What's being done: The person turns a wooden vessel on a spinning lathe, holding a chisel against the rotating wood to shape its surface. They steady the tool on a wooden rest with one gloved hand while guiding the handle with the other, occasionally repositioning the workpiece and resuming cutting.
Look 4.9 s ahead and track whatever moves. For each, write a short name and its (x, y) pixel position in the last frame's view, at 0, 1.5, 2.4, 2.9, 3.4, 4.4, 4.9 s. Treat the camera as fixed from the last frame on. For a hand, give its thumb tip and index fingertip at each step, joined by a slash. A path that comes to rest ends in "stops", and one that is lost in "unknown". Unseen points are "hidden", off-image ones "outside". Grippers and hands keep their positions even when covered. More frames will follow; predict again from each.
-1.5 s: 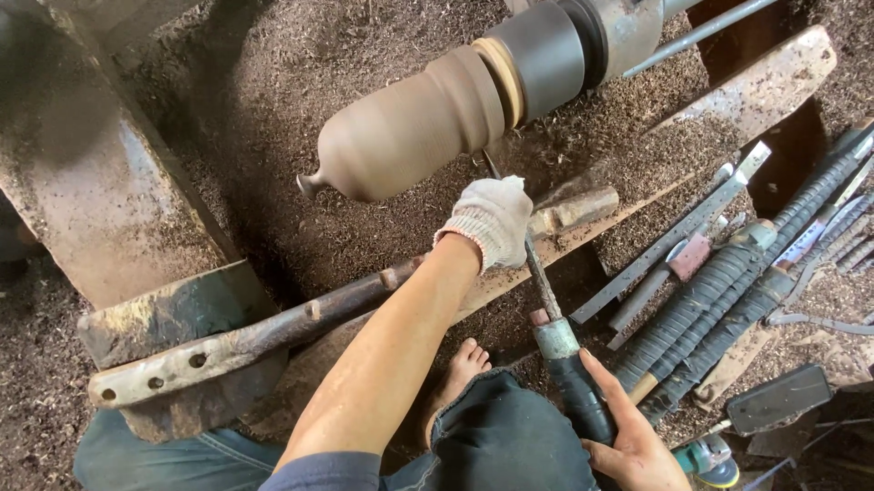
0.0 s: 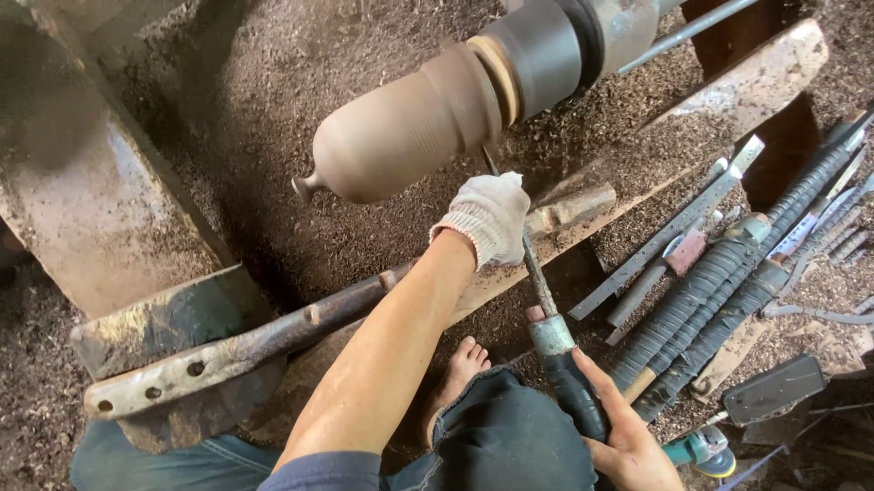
long turning chisel with black-wrapped handle: (549, 318) (559, 312) (558, 306) (560, 309) (570, 300) (572, 301) (567, 291)
right hand: (572, 443)/(572, 350) (593, 436)/(571, 361) (599, 432)/(571, 359) (606, 433)/(576, 362) (629, 425)/(598, 354) (627, 426)/(598, 362) (625, 410)/(594, 351)

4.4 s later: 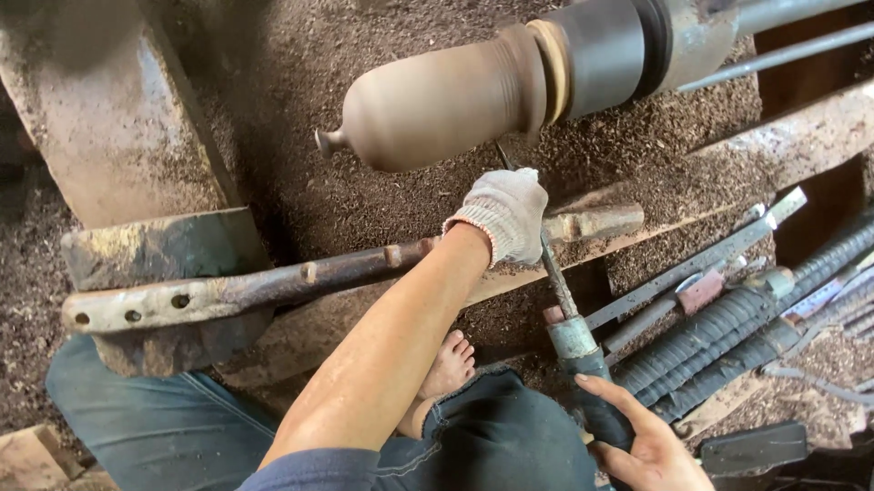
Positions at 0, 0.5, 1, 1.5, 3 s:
long turning chisel with black-wrapped handle: (569, 319) (567, 308) (557, 314) (577, 327) (542, 332)
left hand: (527, 245)/(516, 225) (522, 252)/(508, 228) (521, 243)/(513, 229) (547, 195)/(534, 213) (519, 229)/(520, 209)
right hand: (598, 453)/(583, 385) (600, 438)/(581, 374) (572, 444)/(563, 374) (586, 457)/(604, 370) (544, 461)/(558, 360)

